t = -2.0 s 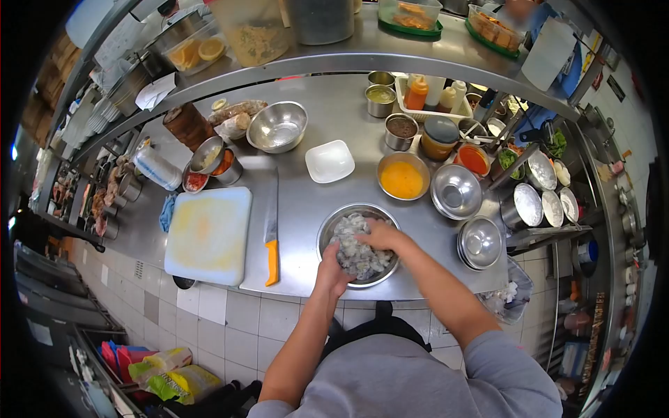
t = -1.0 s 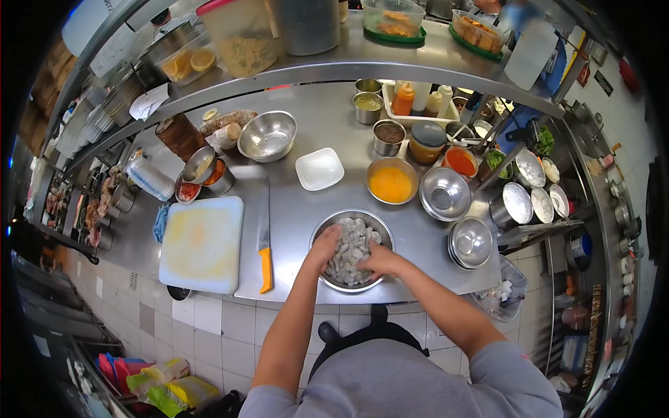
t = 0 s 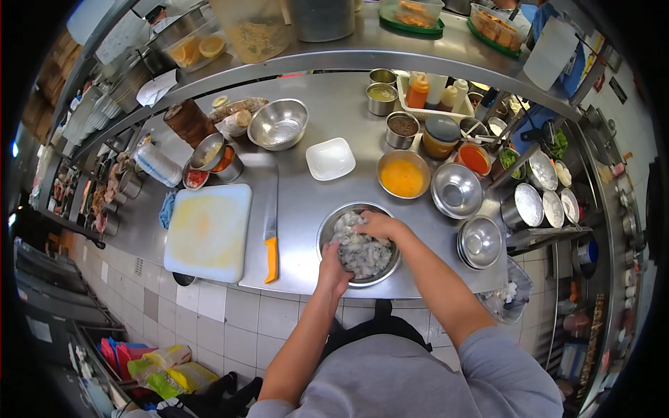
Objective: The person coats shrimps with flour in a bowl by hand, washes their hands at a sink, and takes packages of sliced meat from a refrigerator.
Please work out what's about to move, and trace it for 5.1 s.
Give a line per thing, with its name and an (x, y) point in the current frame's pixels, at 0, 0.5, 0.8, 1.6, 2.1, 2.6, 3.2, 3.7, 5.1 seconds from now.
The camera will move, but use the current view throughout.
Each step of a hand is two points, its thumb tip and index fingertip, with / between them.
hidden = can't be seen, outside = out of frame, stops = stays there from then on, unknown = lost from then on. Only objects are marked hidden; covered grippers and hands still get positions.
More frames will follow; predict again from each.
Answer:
left hand: (336, 241)/(339, 239) (339, 234)/(346, 224) (349, 217)/(349, 212) (349, 227)/(350, 215) (337, 236)/(349, 235) (345, 230)/(353, 224) (347, 228)/(356, 229) (338, 237)/(343, 233) (343, 223)/(352, 223)
right hand: (356, 227)/(361, 214) (372, 234)/(360, 224) (383, 253)/(376, 231) (370, 239)/(358, 216) (353, 245)/(365, 225) (374, 240)/(362, 220) (355, 254)/(365, 231) (368, 232)/(374, 212) (361, 247)/(359, 223)

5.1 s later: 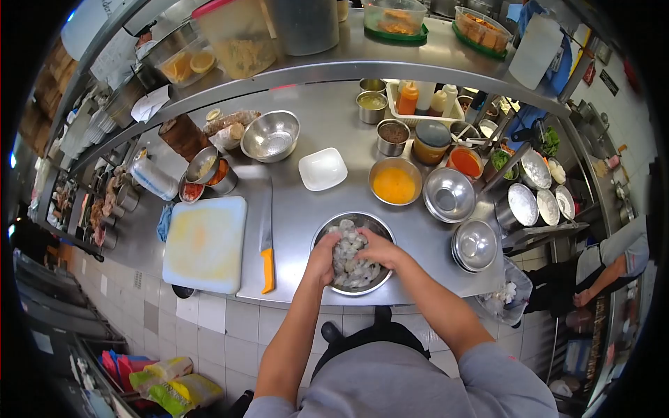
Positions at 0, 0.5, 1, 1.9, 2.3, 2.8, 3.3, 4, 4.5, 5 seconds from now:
handful of white flour: hidden hidden hidden hidden hidden hidden (523, 204) (522, 201) (360, 253) (351, 254)
left hand: (336, 232)/(345, 232) (330, 240)/(335, 237) (335, 234)/(342, 229) (356, 268)/(354, 249) (355, 266)/(352, 248) (355, 265)/(352, 248) (354, 266)/(352, 250) (342, 263)/(332, 248) (331, 262)/(318, 245) (329, 260)/(326, 245)
right hand: (355, 256)/(352, 232) (362, 265)/(364, 235) (367, 249)/(356, 227) (416, 254)/(416, 240) (519, 195)/(521, 193) (506, 212)/(508, 200) (518, 198)/(521, 188) (523, 185)/(520, 183) (352, 248)/(351, 236) (378, 235)/(372, 223)

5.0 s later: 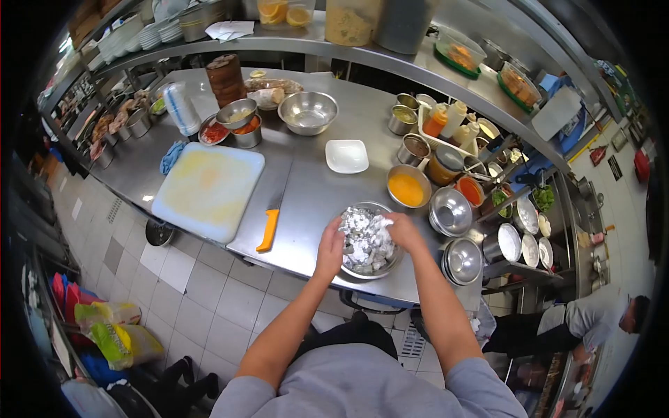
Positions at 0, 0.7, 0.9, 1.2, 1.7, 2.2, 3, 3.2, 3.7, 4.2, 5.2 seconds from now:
handful of white flour: (362, 232) (361, 233) (363, 232) (373, 220) (360, 227) hidden hidden hidden hidden hidden hidden
left hand: (340, 231)/(340, 218) (358, 220)/(356, 218) (354, 218)/(359, 218) (360, 216)/(364, 214) (352, 234)/(357, 232) (352, 227)/(359, 220) (359, 224)/(353, 220) (358, 221)/(358, 217) (363, 233)/(360, 229) (350, 235)/(357, 234) (355, 231)/(348, 234)
right hand: (386, 225)/(383, 214) (359, 255)/(368, 224) (363, 243)/(363, 224) (374, 223)/(368, 216) (359, 235)/(364, 215) (383, 235)/(372, 213) (362, 255)/(373, 227) (373, 251)/(377, 217) (385, 233)/(378, 216) (367, 249)/(359, 234) (367, 253)/(376, 229)

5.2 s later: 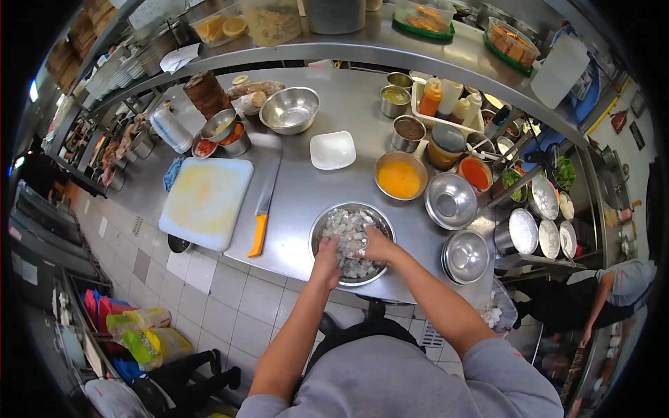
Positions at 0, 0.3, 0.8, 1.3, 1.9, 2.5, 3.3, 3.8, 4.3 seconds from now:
left hand: (335, 234)/(333, 234) (338, 237)/(337, 231) (335, 240)/(336, 229) (326, 246)/(322, 236) (321, 247)/(314, 239) (334, 233)/(335, 231) (331, 234)/(339, 226) (340, 238)/(331, 236) (324, 235)/(335, 231)
right hand: (352, 254)/(365, 226) (350, 250)/(352, 224) (364, 238)/(350, 220) (341, 245)/(338, 229) (333, 255)/(324, 238) (362, 260)/(350, 231) (354, 235)/(347, 226) (357, 271)/(358, 234) (358, 253)/(348, 227)

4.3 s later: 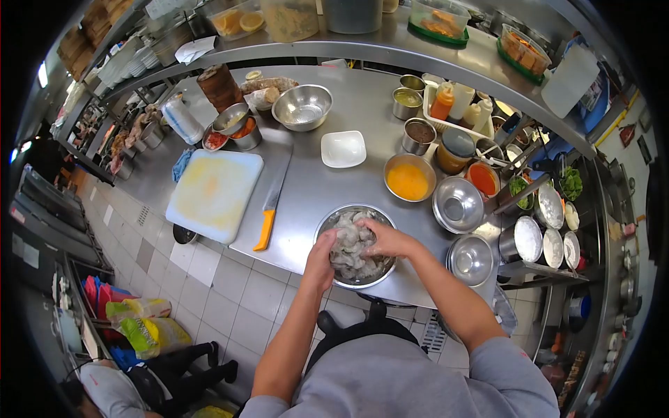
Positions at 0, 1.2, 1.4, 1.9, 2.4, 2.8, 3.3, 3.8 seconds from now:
left hand: (332, 232)/(343, 228) (329, 226)/(339, 223) (328, 227)/(336, 225) (333, 225)/(340, 224) (347, 230)/(343, 233) (336, 233)/(348, 234) (341, 242)/(345, 240) (332, 243)/(345, 241)
right hand: (364, 251)/(355, 226) (365, 237)/(357, 224) (359, 240)/(354, 229) (365, 240)/(358, 230) (362, 281)/(371, 244) (354, 271)/(352, 238) (371, 239)/(360, 225) (354, 247)/(362, 233)

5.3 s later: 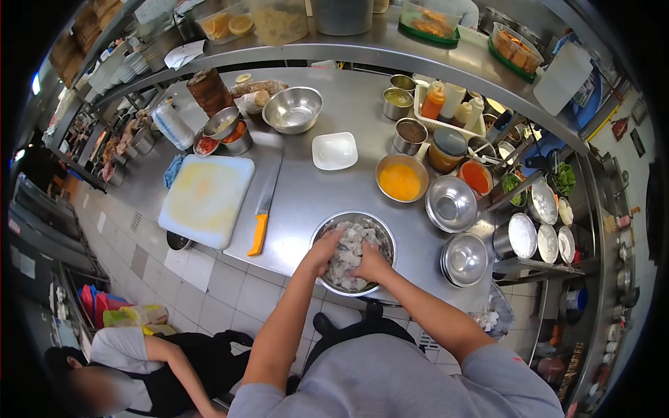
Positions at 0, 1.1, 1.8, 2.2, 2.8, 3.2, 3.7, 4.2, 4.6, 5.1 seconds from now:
left hand: (340, 227)/(344, 233) (330, 248)/(333, 249) (324, 229)/(343, 230) (325, 231)/(330, 228) (320, 236)/(333, 229) (331, 219)/(346, 220) (340, 230)/(348, 230) (326, 224)/(336, 221) (319, 230)/(326, 227) (335, 236)/(349, 235)
right hand: (351, 271)/(366, 237) (352, 244)/(351, 226) (362, 241)/(349, 227) (350, 223)/(341, 212) (347, 243)/(341, 232) (377, 263)/(367, 256) (350, 269)/(354, 246) (362, 239)/(356, 228) (361, 248)/(348, 233) (350, 248)/(355, 231)

